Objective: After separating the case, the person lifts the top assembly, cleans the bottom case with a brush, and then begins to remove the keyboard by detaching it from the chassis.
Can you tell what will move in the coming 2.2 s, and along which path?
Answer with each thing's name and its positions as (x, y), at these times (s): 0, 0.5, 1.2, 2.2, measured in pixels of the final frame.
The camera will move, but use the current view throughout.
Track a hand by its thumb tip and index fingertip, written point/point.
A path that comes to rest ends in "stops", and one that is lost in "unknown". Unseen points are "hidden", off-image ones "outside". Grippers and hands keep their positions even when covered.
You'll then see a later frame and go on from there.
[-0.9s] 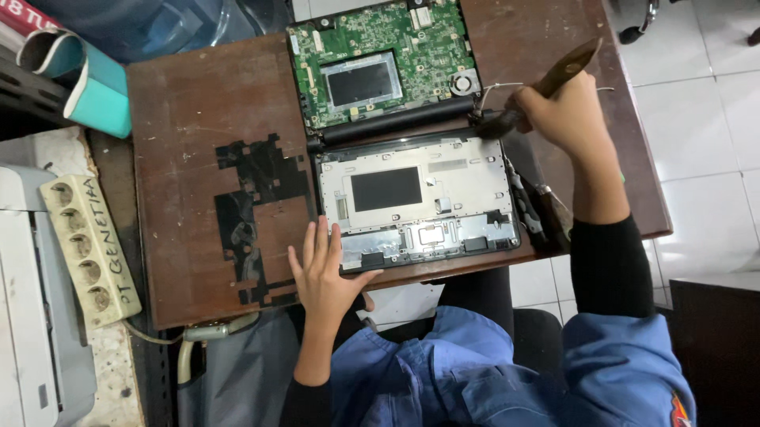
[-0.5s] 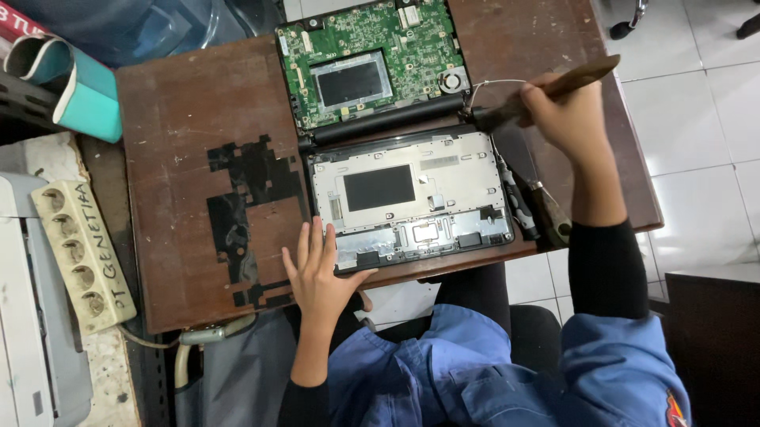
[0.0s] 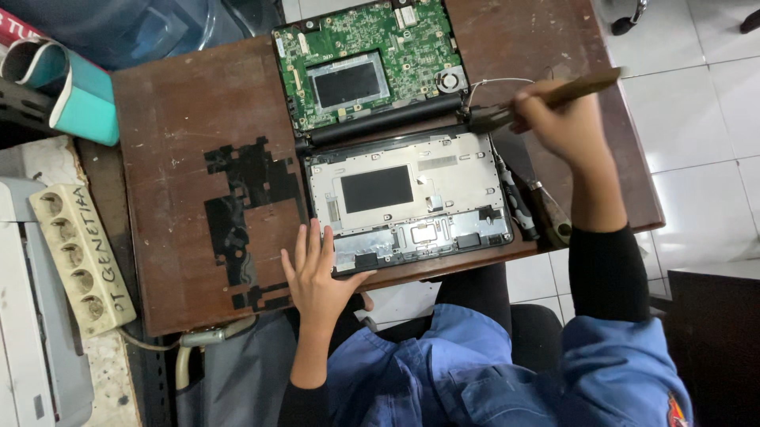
wooden-handled paintbrush: (543, 101) (538, 100) (546, 143) (566, 237)
right hand: (532, 97)/(523, 108) (529, 97)/(519, 114) (521, 158)/(517, 160) (543, 240)/(531, 244)

